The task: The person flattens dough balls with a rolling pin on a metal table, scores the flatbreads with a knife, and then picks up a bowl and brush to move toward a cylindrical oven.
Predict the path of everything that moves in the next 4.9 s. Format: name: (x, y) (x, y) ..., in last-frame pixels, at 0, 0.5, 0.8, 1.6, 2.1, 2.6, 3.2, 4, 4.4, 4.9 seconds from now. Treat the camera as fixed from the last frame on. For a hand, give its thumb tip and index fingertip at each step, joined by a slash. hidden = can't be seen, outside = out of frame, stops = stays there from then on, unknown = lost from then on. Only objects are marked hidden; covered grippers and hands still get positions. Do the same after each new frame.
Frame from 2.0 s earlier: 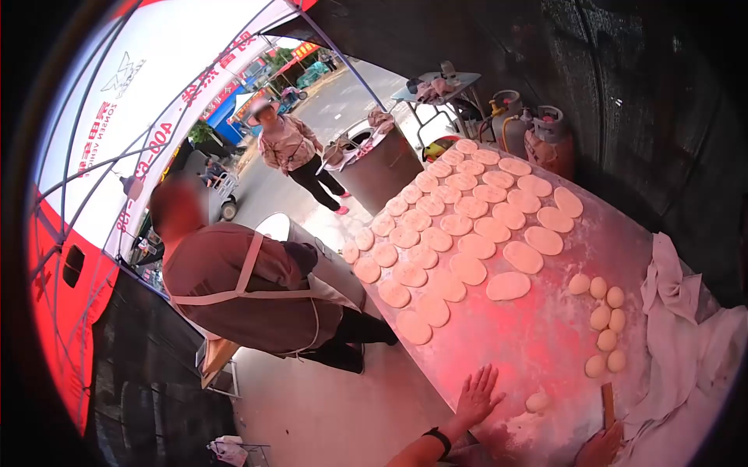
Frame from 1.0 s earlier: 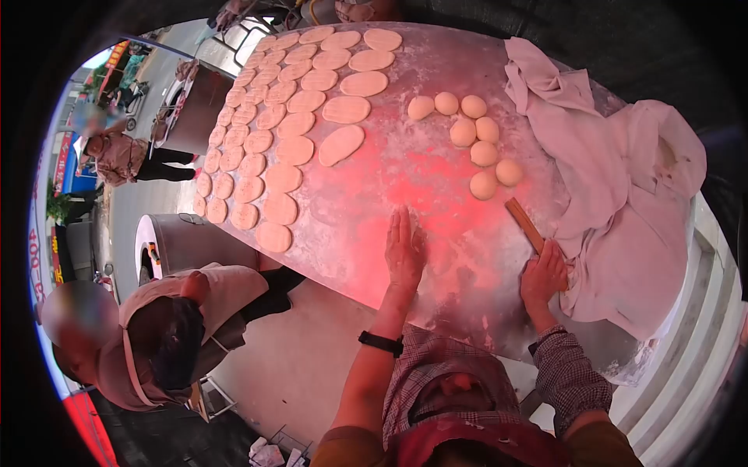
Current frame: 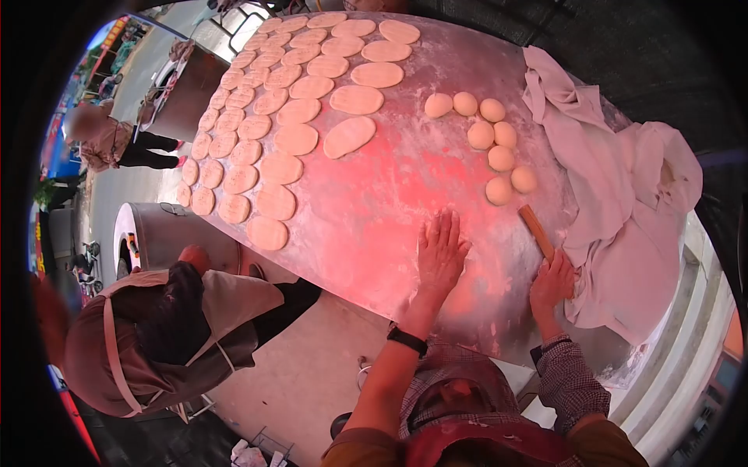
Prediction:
wooden rolling pin: (543, 243) (431, 216) (439, 270) (392, 213) (393, 256) (419, 295) (394, 224) (384, 241) (418, 194) (529, 267)
dough piece: hidden (427, 218) (430, 252) (393, 232) (394, 247) (401, 268) (392, 255) (390, 270) (370, 232) (340, 158)
left hand: (462, 241)/(448, 214) (410, 202)/(395, 178) (420, 277)/(411, 243) (376, 192)/(355, 170) (374, 237)/(357, 213) (389, 244)/(375, 220) (379, 215)/(359, 189) (371, 259)/(342, 237) (380, 235)/(360, 222) (394, 135)/(365, 120)
right hand: (547, 265)/(560, 250) (440, 203)/(442, 172) (450, 282)/(454, 249) (402, 191)/(403, 163) (410, 249)/(417, 218) (443, 292)/(440, 275) (407, 223)/(414, 188) (406, 247)/(413, 216) (450, 226)/(449, 201) (546, 292)/(552, 275)

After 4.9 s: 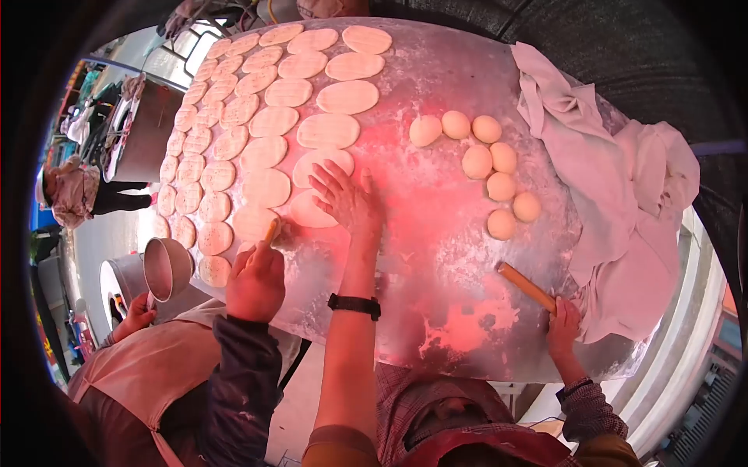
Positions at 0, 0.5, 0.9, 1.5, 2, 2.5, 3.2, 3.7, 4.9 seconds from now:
wooden rolling pin: (534, 292) (550, 280) (550, 281) (549, 281) (549, 283) (543, 277) (464, 321) (482, 299) (449, 300)
dough piece: (501, 224) (490, 229) hidden hidden hidden hidden (460, 310) (401, 289) (388, 299)
left hand: (379, 175)/(341, 161) (496, 247)/(494, 220) (488, 294)/(487, 273) (467, 307)/(472, 286) (463, 306)/(467, 284) (484, 301)/(472, 272) (446, 314)/(431, 285) (400, 297)/(381, 288) (382, 311)/(370, 305)
right hand: (553, 315)/(558, 299) (561, 310)/(574, 297) (562, 311)/(574, 299) (562, 311)/(574, 299) (560, 310)/(574, 297) (554, 305)/(567, 290) (481, 328)/(487, 300) (506, 321)/(506, 304) (479, 324)/(476, 307)

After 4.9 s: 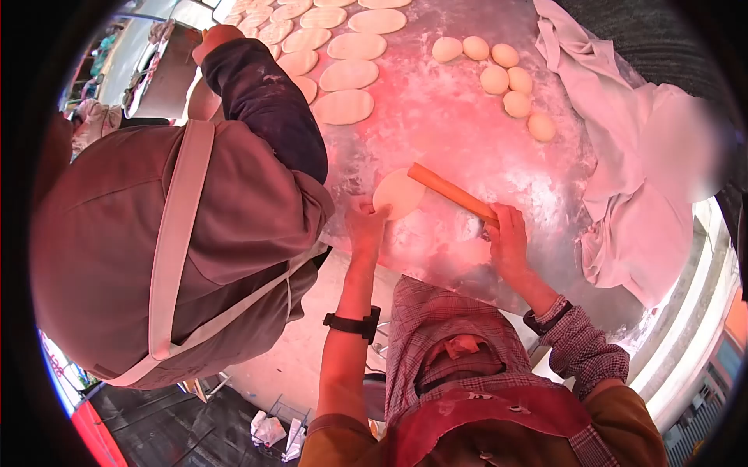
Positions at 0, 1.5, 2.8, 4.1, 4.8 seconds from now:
wooden rolling pin: (460, 198) (551, 218) (552, 212) (554, 207) (481, 223)
dough piece: (399, 194) (341, 146) (336, 142) stops
dough piece: (517, 104) (517, 104) (438, 167) hidden (473, 204)
left hand: (392, 209)/(380, 203) (405, 127)/(393, 101) (453, 181)/(465, 160) (500, 194)/(480, 163) (462, 222)/(457, 192)
right hand: (490, 230)/(487, 207) (568, 239)/(576, 224) (569, 235)/(580, 221) (567, 232)/(577, 216) (497, 244)/(501, 215)

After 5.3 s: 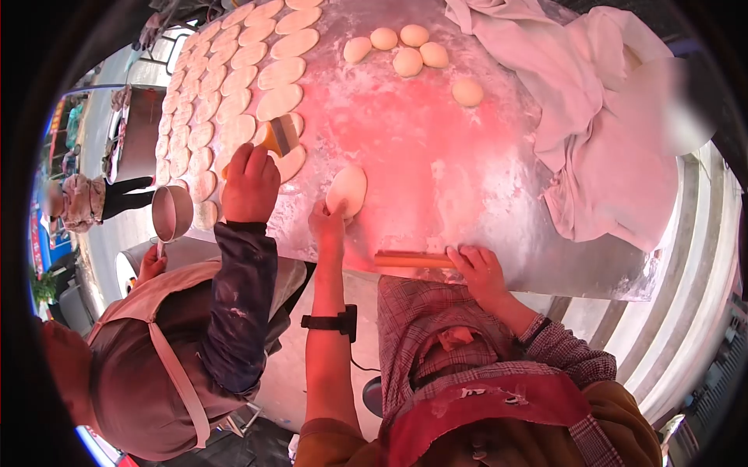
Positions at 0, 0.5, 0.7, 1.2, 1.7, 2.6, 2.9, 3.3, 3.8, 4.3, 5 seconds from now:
wooden rolling pin: (428, 260) (403, 204) (383, 161) (394, 195) (424, 244) (495, 200) (496, 198) (510, 180) (521, 175) (520, 175) (413, 175)
dough piece: (346, 193) (396, 193) (395, 183) (395, 191) (405, 213) (275, 202) stops
dough piece: (356, 49) (356, 49) (356, 49) (356, 49) (356, 49) (356, 49) (360, 53) (428, 126) (428, 158) (427, 190) (409, 171)
left hand: (347, 198)/(339, 196) (357, 201)/(335, 193) (360, 139)/(336, 125) (373, 186)/(351, 164) (404, 216)/(370, 199) (364, 89)/(342, 66) (384, 63)/(373, 48) (451, 135)/(433, 106) (444, 165)/(440, 144) (434, 194)/(429, 171) (383, 148)/(363, 128)
right hand: (468, 266)/(455, 247) (442, 214)/(427, 194) (400, 151)/(391, 123) (419, 189)/(415, 157) (447, 253)/(438, 231) (516, 209)/(522, 192) (516, 208)/(524, 191) (524, 196)/(536, 182) (536, 194)/(548, 186) (533, 194)/(545, 184) (435, 172)/(433, 142)

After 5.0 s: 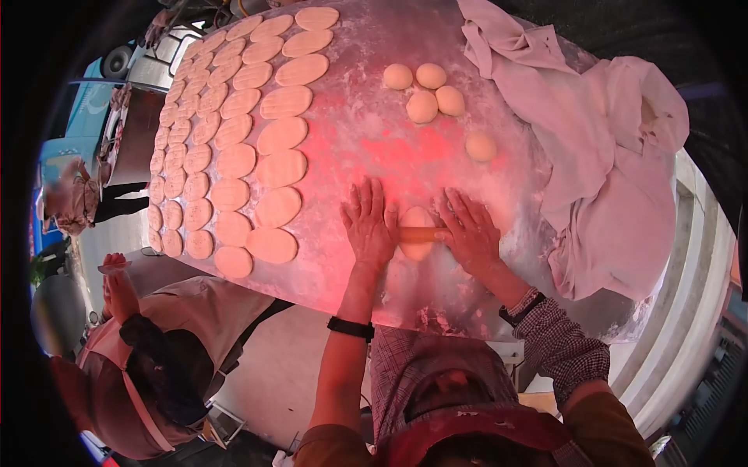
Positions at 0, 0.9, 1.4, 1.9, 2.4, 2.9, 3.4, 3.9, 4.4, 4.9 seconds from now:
wooden rolling pin: (421, 235) (447, 269) (395, 222) (416, 299) (454, 306) (491, 259) (508, 265) (533, 249) (533, 248) (495, 246)
dough piece: (417, 232) (399, 248) (394, 243) (398, 269) (371, 289) (285, 280) (278, 279) stops
dough piece: (480, 146) (480, 146) (480, 146) (480, 146) (480, 146) (480, 146) (491, 165) (466, 211) (437, 262) (422, 244)
left hand: (391, 204)/(371, 179) (391, 273)/(373, 268) (385, 214)/(352, 182) (396, 297)/(372, 270) (355, 288)/(343, 282) (303, 259)/(273, 259) (496, 169)/(493, 143) (486, 242)/(487, 220) (438, 253)/(421, 228) (413, 238)/(384, 214)
right hand: (442, 232)/(444, 201) (470, 285)/(466, 265) (407, 213)/(412, 174) (424, 313)/(424, 283) (475, 314)/(476, 301) (512, 276)/(518, 262) (526, 276)/(537, 261) (544, 265)/(557, 255) (543, 266)/(558, 252) (513, 266)/(521, 247)

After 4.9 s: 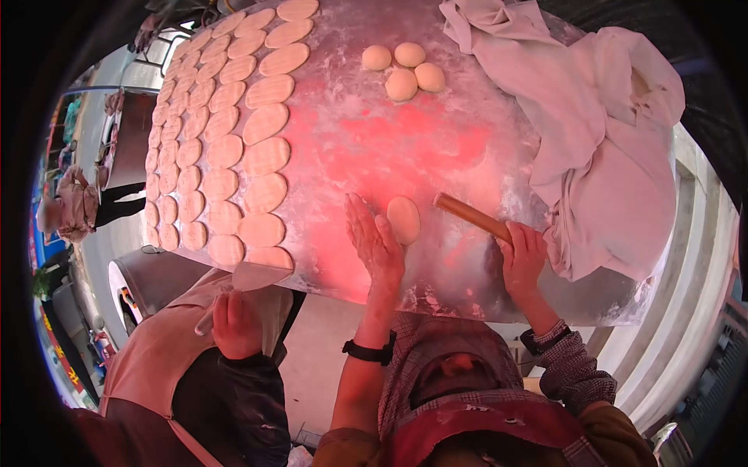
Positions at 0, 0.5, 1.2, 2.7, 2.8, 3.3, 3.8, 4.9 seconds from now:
wooden rolling pin: (482, 221) (416, 224) (422, 234) (382, 241) (372, 215) (385, 252) (488, 254) (509, 271)
dough piece: (403, 219) (401, 217) (384, 233) (383, 252) (382, 250) (384, 247) (325, 157) (317, 152)
left hand: (393, 214)/(364, 192) (391, 218)/(362, 190) (374, 246)/(359, 243) (359, 238)/(331, 217) (349, 207)/(322, 187) (369, 236)/(339, 221) (311, 143)/(306, 139) (488, 194)/(493, 173)
right hand: (502, 241)/(508, 221) (422, 232)/(425, 195) (451, 254)/(447, 234) (409, 238)/(397, 216) (382, 207)/(372, 176) (418, 250)/(405, 231) (516, 252)/(517, 242) (521, 269)/(528, 258)

